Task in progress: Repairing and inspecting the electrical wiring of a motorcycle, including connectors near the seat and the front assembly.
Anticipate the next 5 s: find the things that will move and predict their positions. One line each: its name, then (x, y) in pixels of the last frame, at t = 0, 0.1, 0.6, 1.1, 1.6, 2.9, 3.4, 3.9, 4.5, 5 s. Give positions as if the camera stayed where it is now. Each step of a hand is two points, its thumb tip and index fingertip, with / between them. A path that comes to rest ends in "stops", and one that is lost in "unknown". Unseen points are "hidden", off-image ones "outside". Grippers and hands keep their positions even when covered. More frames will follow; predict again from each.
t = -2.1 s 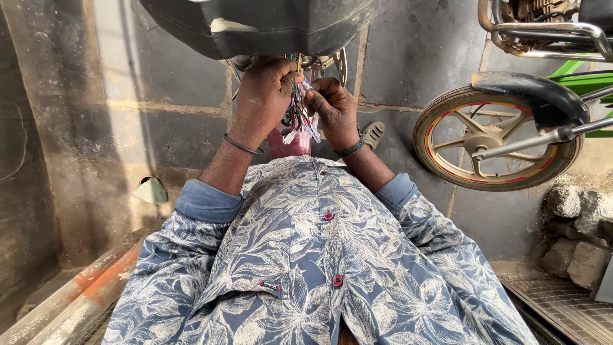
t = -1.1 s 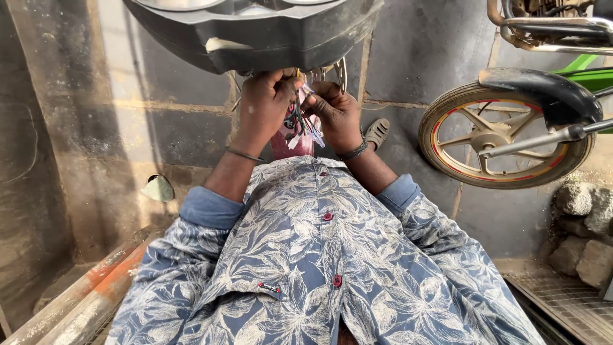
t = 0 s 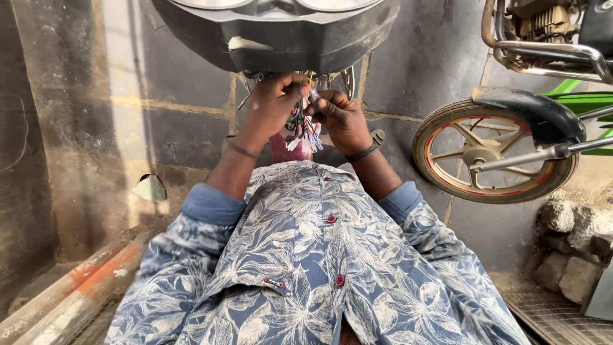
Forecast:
multicolored wire bundle with connectors: (303, 120) (301, 120) (296, 118) (299, 119) (296, 119) (295, 120) (294, 120) (295, 121) (290, 119) (290, 124)
left hand: (304, 89)/(305, 86) (295, 96)/(299, 87) (198, 118)/(203, 116) (281, 102)/(277, 77) (263, 110)/(265, 106) (238, 104)/(242, 101) (242, 106)/(244, 104) (247, 108)/(247, 106) (240, 104)/(242, 103) (228, 102)/(230, 101)
right hand: (322, 102)/(318, 103) (321, 106)/(318, 104) (319, 107)/(319, 104) (321, 110)/(318, 107) (326, 104)/(325, 108) (321, 105)/(319, 100) (328, 102)/(321, 92) (303, 103)/(316, 98) (304, 107)/(314, 98) (320, 100)/(318, 96)

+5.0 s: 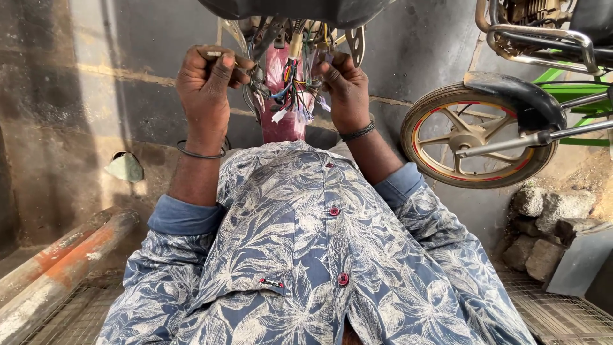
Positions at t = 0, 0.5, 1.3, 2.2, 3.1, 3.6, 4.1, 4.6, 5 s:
multicolored wire bundle with connectors: (292, 88) (292, 90) (280, 95) (279, 88) (286, 84) (297, 95) (302, 90) stops
left hand: (226, 56)/(226, 56) (228, 56)/(226, 57) (236, 67)/(237, 64) (246, 77)/(246, 73) (226, 64)/(241, 64) (294, 88)/(291, 77) (296, 67)/(297, 58) (296, 65)/(297, 55) (296, 71)/(299, 61)
right hand: (324, 65)/(322, 60) (332, 65)/(321, 62) (333, 79)/(332, 77) (296, 109)/(296, 86) (316, 115)/(308, 89) (322, 66)/(311, 58) (316, 72)/(316, 63) (319, 70)/(314, 58) (317, 70)/(313, 59)

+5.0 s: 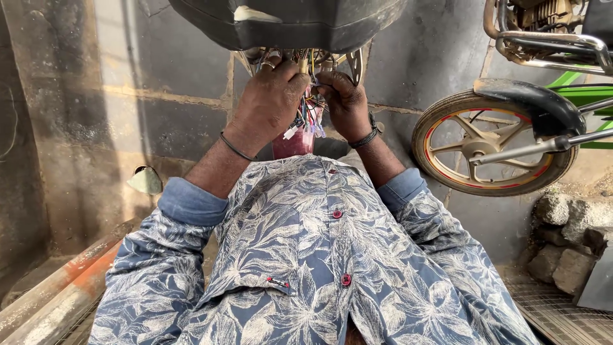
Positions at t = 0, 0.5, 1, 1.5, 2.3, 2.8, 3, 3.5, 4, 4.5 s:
multicolored wire bundle with connectors: (308, 105) (309, 109) (310, 109) (312, 111) (311, 108) (304, 104) (299, 107) (301, 104) (296, 110) (295, 113)
left hand: (301, 92)/(303, 83) (303, 90)/(300, 80) (304, 89)/(303, 76) (300, 89)/(307, 73) (306, 84)/(304, 82) (282, 88)/(290, 82) (264, 98)/(268, 94) (291, 104)/(277, 94) (275, 114)/(279, 98) (250, 111)/(256, 109)
right hand: (322, 89)/(317, 79) (321, 89)/(317, 79) (321, 90)/(316, 80) (319, 89)/(313, 82) (315, 86)/(311, 83) (320, 102)/(310, 87) (320, 108)/(311, 89) (316, 99)/(317, 84) (325, 94)/(327, 86) (311, 119)/(307, 114)

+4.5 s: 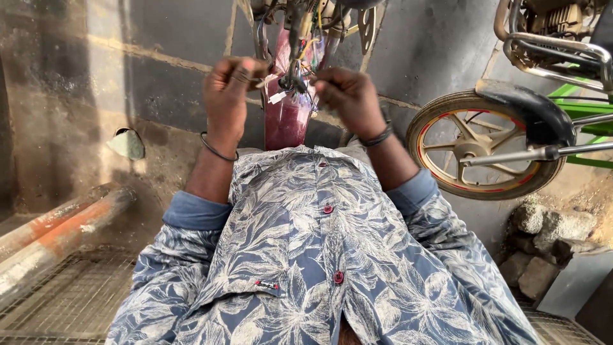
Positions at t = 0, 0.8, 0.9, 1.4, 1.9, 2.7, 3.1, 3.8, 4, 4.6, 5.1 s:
multicolored wire bundle with connectors: (300, 77) (293, 68) (295, 67) (295, 66) (292, 67) (300, 69) stops
left hand: (253, 67)/(258, 67) (292, 92)/(293, 90) (289, 92)/(290, 92) (273, 82)/(279, 81) (272, 84)/(286, 89) (298, 98)/(296, 90) (303, 92)/(296, 90) (298, 90)/(294, 81) (299, 91)/(294, 82) (295, 90)/(293, 76) (291, 89)/(290, 78)
right hand: (316, 86)/(312, 81) (343, 83)/(334, 77) (330, 90)/(322, 83) (336, 83)/(327, 82) (303, 96)/(299, 85) (318, 111)/(314, 88) (308, 110)/(313, 90) (324, 104)/(316, 97) (321, 102)/(319, 101) (335, 91)/(328, 92) (337, 90)/(329, 88)

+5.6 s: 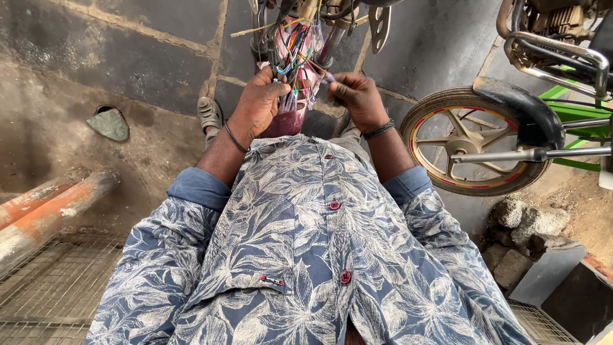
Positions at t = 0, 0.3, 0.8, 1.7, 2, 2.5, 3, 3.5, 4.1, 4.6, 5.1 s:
left hand: (288, 87)/(288, 76) (288, 87)/(294, 78) (287, 83)/(293, 82) (290, 91)/(297, 85) (290, 89)/(295, 85) (290, 91)/(297, 80) (295, 94)/(298, 82) (295, 99)/(301, 84) (303, 95)/(303, 83) (302, 96)/(300, 83) (286, 89)/(296, 83)
right hand: (334, 84)/(328, 81) (341, 67)/(341, 65) (320, 90)/(318, 75) (338, 70)/(316, 74) (344, 72)/(317, 74) (333, 80)/(328, 77) (315, 90)/(310, 79) (308, 97)/(311, 86) (312, 97)/(315, 93) (316, 95)/(315, 89) (318, 91)/(315, 85)

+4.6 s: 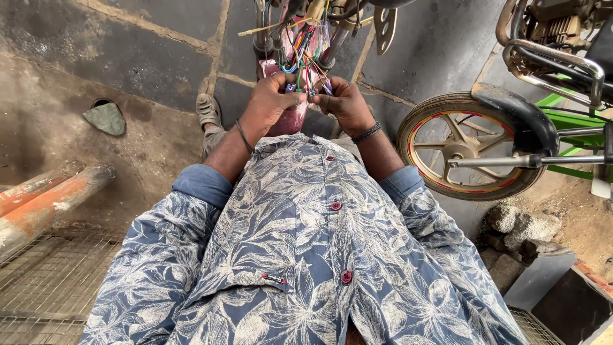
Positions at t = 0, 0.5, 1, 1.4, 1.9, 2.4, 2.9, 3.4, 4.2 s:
left hand: (303, 97)/(302, 84) (288, 90)/(298, 84) (289, 92)/(291, 85) (294, 95)/(297, 86) (298, 107)/(306, 104) (302, 100)/(303, 88) (301, 96)/(301, 91) (306, 114)/(305, 114) (297, 101)/(300, 88)

